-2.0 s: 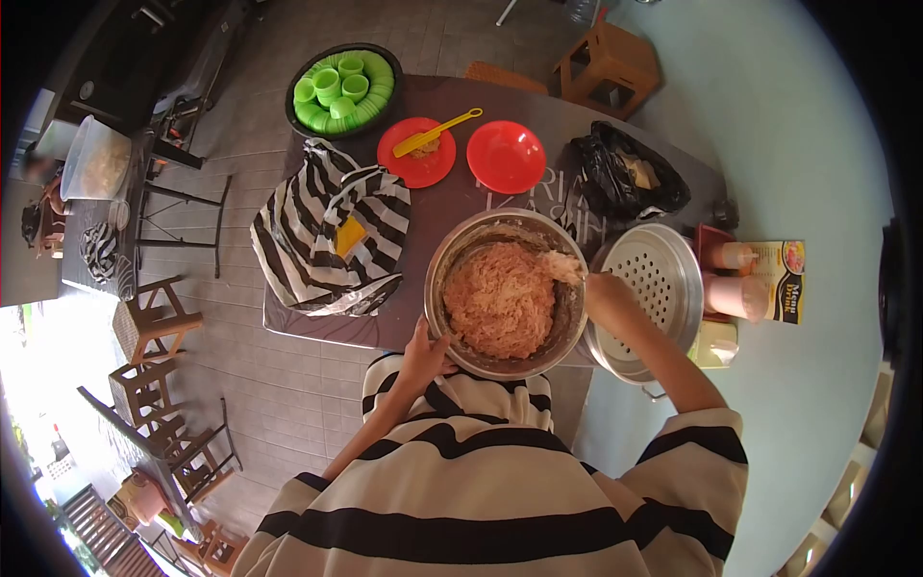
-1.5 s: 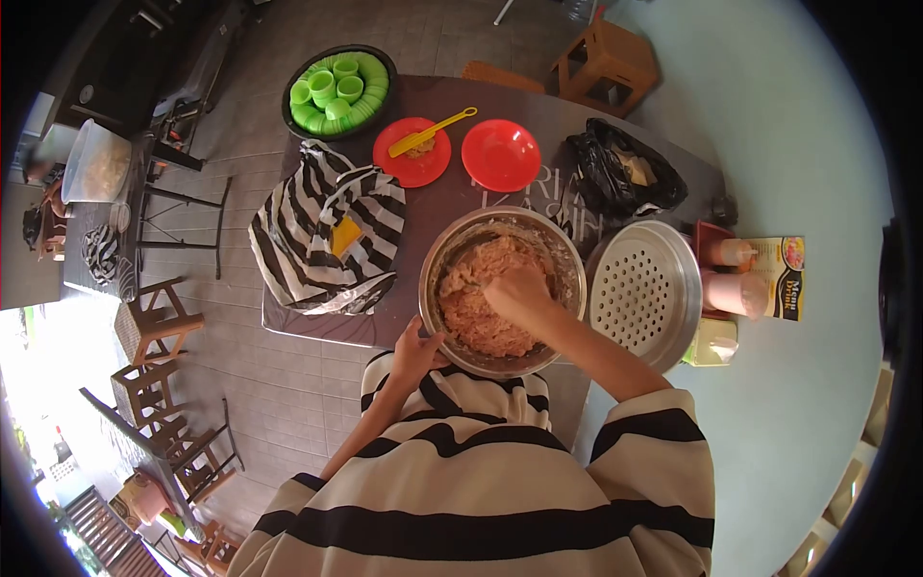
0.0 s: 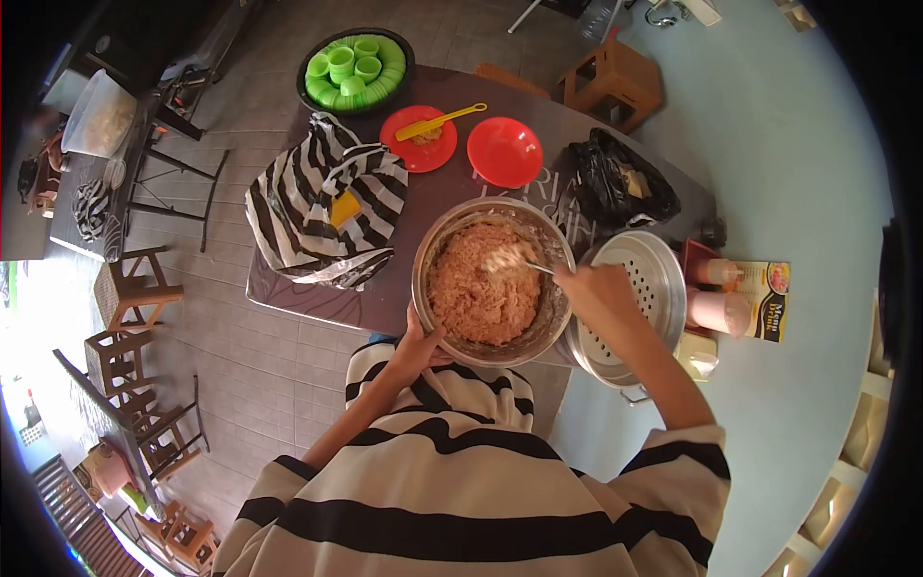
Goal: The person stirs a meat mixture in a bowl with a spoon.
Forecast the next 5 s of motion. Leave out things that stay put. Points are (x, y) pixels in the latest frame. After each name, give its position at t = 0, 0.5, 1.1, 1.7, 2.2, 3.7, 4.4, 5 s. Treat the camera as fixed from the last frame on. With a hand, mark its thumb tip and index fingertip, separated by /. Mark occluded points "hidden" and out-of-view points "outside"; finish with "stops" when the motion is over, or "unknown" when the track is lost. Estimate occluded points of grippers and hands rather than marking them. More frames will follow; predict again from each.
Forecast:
metal spoon: (525, 263) (542, 256) (510, 339) (464, 254) (527, 254) (551, 293) (530, 250) (555, 272)
left hand: (444, 329)/(423, 301) (442, 327)/(424, 299) (442, 327)/(427, 299) (444, 330)/(429, 301) (442, 328)/(427, 302) (440, 320)/(438, 311) (447, 338)/(427, 307) (446, 332)/(431, 298)
right hand: (568, 283)/(571, 279) (566, 277)/(567, 274) (522, 354)/(532, 353) (474, 269)/(483, 283) (553, 275)/(554, 282) (577, 312)/(581, 315) (574, 268)/(574, 266) (572, 279)/(572, 274)

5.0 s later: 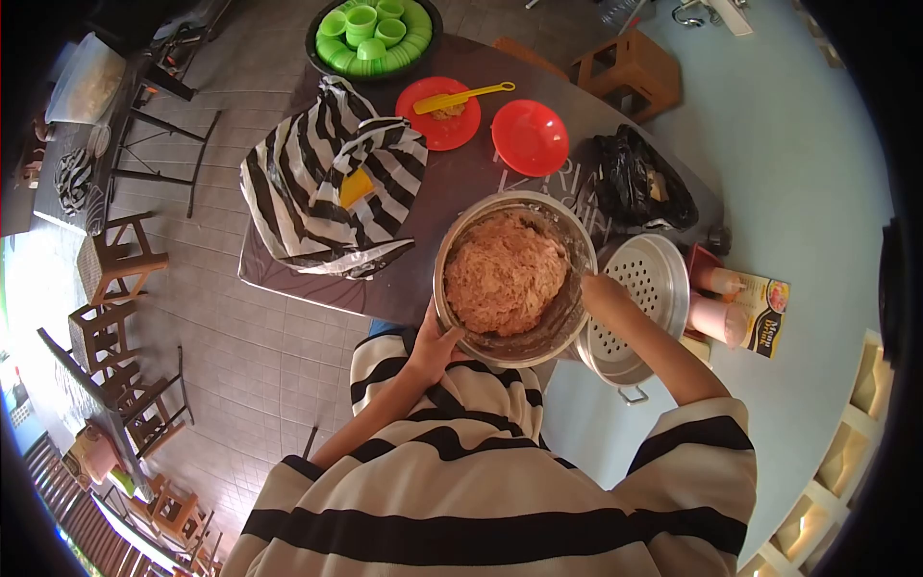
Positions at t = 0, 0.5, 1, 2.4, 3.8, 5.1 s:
metal spoon: (574, 271) (538, 339) (470, 297) (584, 319) (507, 344) (562, 324)
left hand: (463, 330)/(447, 291) (462, 331)/(455, 300) (465, 327)/(462, 306) (439, 301)/(431, 281) (456, 329)/(459, 310) (459, 331)/(461, 313)
right hand: (591, 282)/(591, 276) (552, 346)/(560, 355) (472, 310)/(489, 321) (609, 363)/(615, 359) (517, 353)/(520, 360) (577, 339)/(575, 354)

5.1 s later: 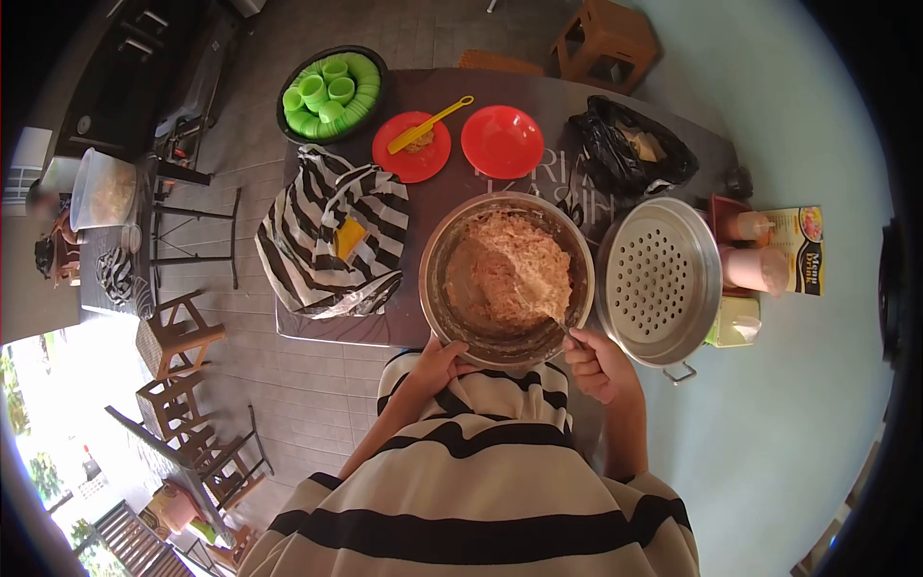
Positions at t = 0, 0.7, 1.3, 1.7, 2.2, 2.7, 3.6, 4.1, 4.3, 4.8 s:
metal spoon: (555, 317) (498, 313) (510, 307) (491, 277) (497, 284) (472, 291) (550, 289) (478, 305) (495, 326) (475, 304)
left hand: (466, 344)/(468, 326) (465, 342)/(464, 321) (462, 342)/(460, 321) (463, 340)/(460, 320) (463, 338)/(461, 319) (462, 338)/(462, 319) (438, 322)/(433, 307) stops
right hand: (575, 329)/(576, 345) (509, 338)/(515, 326) (525, 322)/(527, 313) (511, 296)/(514, 288) (511, 298)/(513, 290) (498, 314)/(496, 309) (591, 313)/(590, 310) (502, 330)/(498, 312) (515, 340)/(515, 330) (503, 326)/(505, 323)

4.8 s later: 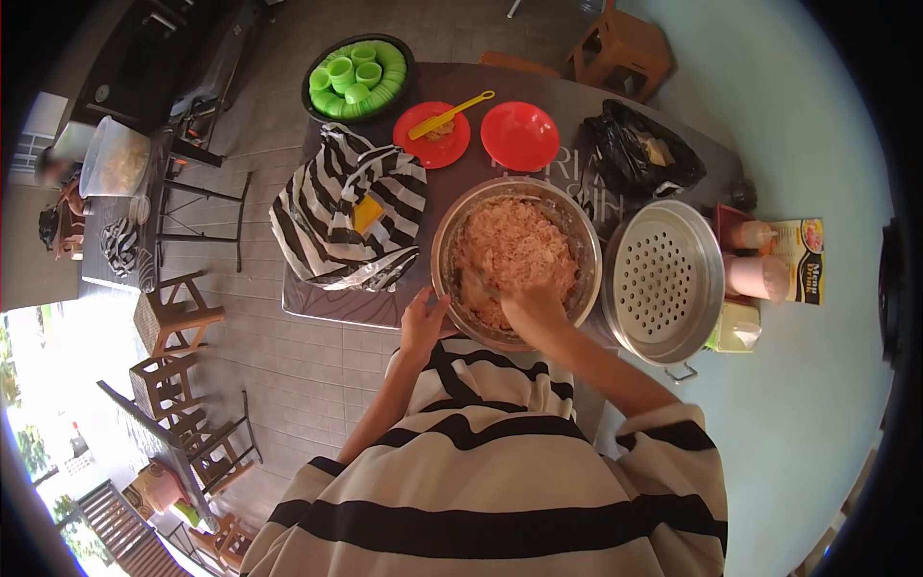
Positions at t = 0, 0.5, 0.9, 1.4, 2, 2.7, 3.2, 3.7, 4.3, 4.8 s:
metal spoon: (487, 286) (581, 245) (552, 218) (494, 255) (549, 308) (553, 218) (577, 282) (478, 313) (498, 246) (553, 284)
left hand: (447, 297)/(443, 286) (454, 296)/(438, 253) (450, 295)/(439, 254) (451, 295)/(440, 253) (452, 292)/(443, 257) (431, 250)/(435, 264) (435, 246)/(437, 267) (435, 247)/(439, 269) (438, 246)/(436, 263) (439, 242)/(437, 261)
right hand: (514, 308)/(515, 306) (603, 281)/(602, 283) (570, 236)/(572, 238) (523, 261)/(523, 261) (589, 331)/(590, 322) (581, 235)/(582, 230) (601, 295)/(601, 301) (490, 329)/(506, 332) (516, 257)/(519, 268) (586, 310)/(590, 321)

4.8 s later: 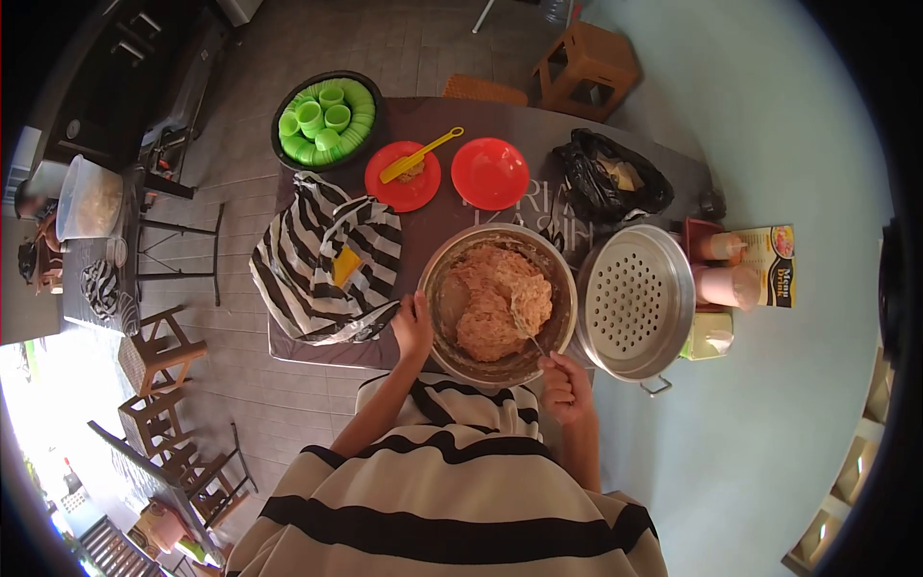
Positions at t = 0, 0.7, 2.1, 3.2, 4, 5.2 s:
metal spoon: (528, 329) (499, 319) (554, 297) (449, 326) (516, 311) (535, 324)
right hand: (561, 351)/(564, 361) (503, 342)/(511, 332) (571, 316)/(572, 316) (453, 334)/(473, 342) (557, 327)/(551, 339) (577, 343)/(584, 343)

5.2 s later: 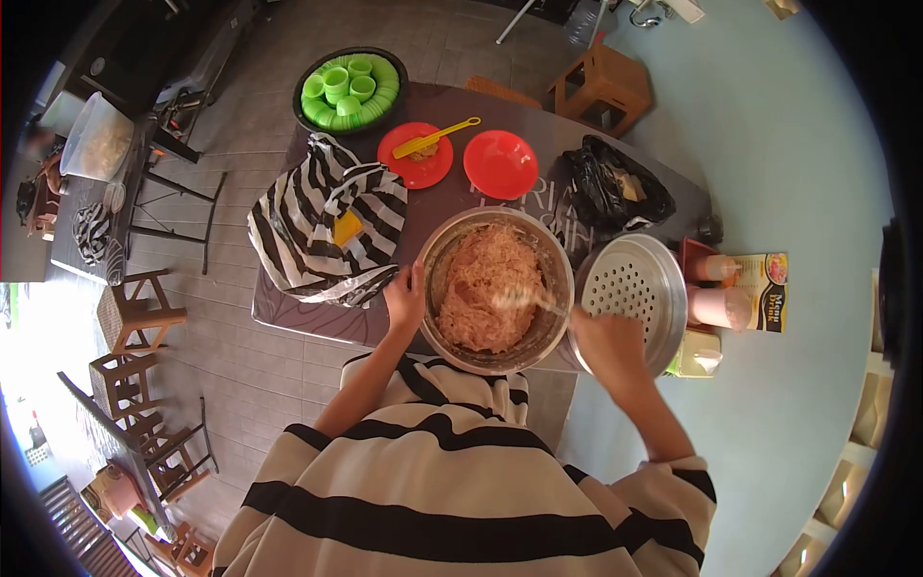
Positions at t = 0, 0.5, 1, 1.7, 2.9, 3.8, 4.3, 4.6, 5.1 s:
metal spoon: (537, 301) (543, 270) (535, 252) (499, 314) (540, 270) (501, 347) (442, 296) (467, 265) (537, 275)
right hand: (577, 325)/(584, 326) (558, 287)/(560, 287) (569, 272)/(570, 274) (539, 335)/(545, 332) (559, 285)/(560, 280) (513, 351)/(527, 355) (451, 302)/(456, 312) (488, 271)/(495, 280) (551, 302)/(554, 310)

